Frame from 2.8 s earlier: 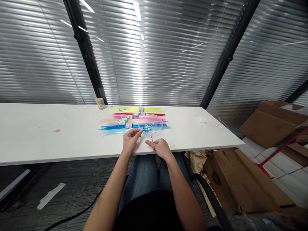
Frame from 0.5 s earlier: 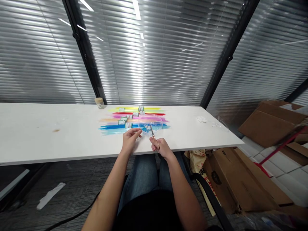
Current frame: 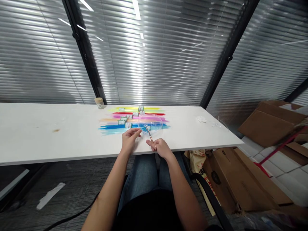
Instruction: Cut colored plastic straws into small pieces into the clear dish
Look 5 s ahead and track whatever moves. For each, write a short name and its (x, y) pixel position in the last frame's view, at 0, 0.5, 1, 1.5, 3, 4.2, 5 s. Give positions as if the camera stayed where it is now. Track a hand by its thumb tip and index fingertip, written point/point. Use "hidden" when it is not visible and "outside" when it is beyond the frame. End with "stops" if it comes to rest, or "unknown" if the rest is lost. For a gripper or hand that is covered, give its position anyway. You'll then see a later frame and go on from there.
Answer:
rose-gold scissors: (152, 139) (151, 139) (151, 139) (152, 139) (150, 139) (152, 136) (164, 128)
left hand: (142, 131)/(140, 130) (143, 131)/(141, 130) (143, 131)/(141, 130) (141, 130)/(141, 130) (142, 131)/(141, 128) (141, 129)/(140, 131) (153, 128)/(152, 134)
right hand: (146, 141)/(155, 151) (145, 142)/(155, 151) (145, 142)/(155, 151) (146, 141)/(156, 149) (144, 143)/(157, 150) (146, 140)/(155, 149) (155, 129)/(158, 133)

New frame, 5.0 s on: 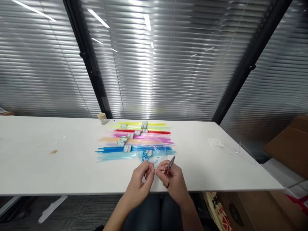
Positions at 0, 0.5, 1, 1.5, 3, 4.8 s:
rose-gold scissors: (168, 169) (178, 143) (170, 128) (173, 132) (203, 120) (164, 136)
pink straw: hidden hidden hidden hidden (170, 127) (118, 140)
left hand: (154, 169)/(152, 177) (150, 144)/(150, 149) (139, 141)/(144, 145) (142, 140)/(143, 143) (144, 131)/(147, 133) (144, 137)/(148, 141)
right hand: (156, 170)/(160, 176) (165, 147)/(169, 153) (164, 129)/(173, 132) (168, 133)/(173, 134) (195, 123)/(199, 124) (161, 137)/(164, 144)

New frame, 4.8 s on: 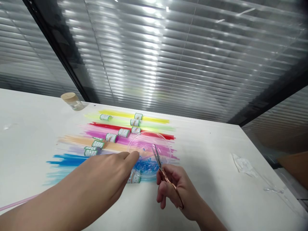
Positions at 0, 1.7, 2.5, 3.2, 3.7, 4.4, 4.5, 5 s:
rose-gold scissors: (164, 172) (162, 172) (159, 174) (161, 174) (158, 177) stops
pink straw: (31, 198) (33, 198) (36, 199) (36, 199) (41, 197) stops
left hand: (120, 169)/(130, 172) (116, 172)/(130, 171) (111, 175)/(129, 173) (112, 173)/(127, 173) (112, 177)/(131, 175) (114, 176)/(131, 174) stops
right hand: (155, 186)/(162, 188) (154, 184)/(162, 189) (146, 188)/(157, 190) (152, 185)/(160, 191) (148, 192)/(158, 194) (143, 190)/(158, 194) (142, 190)/(159, 194) (143, 193)/(158, 195)

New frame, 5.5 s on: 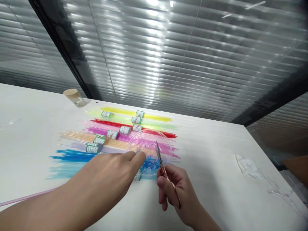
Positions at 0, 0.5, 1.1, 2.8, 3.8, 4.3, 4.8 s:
rose-gold scissors: (164, 170) (159, 177) (161, 173) (162, 174) (163, 174) (161, 176) (160, 175)
pink straw: (43, 192) (45, 192) (49, 191) hidden (48, 192) (50, 192) (52, 191)
left hand: (116, 170)/(130, 175) (119, 171)/(133, 174) (119, 171)/(135, 169) unknown
right hand: (154, 177)/(160, 185) (144, 196)/(158, 195) (147, 184)/(159, 190) (148, 186)/(158, 189) (151, 184)/(160, 189) (148, 191)/(158, 191) (144, 186)/(158, 190)

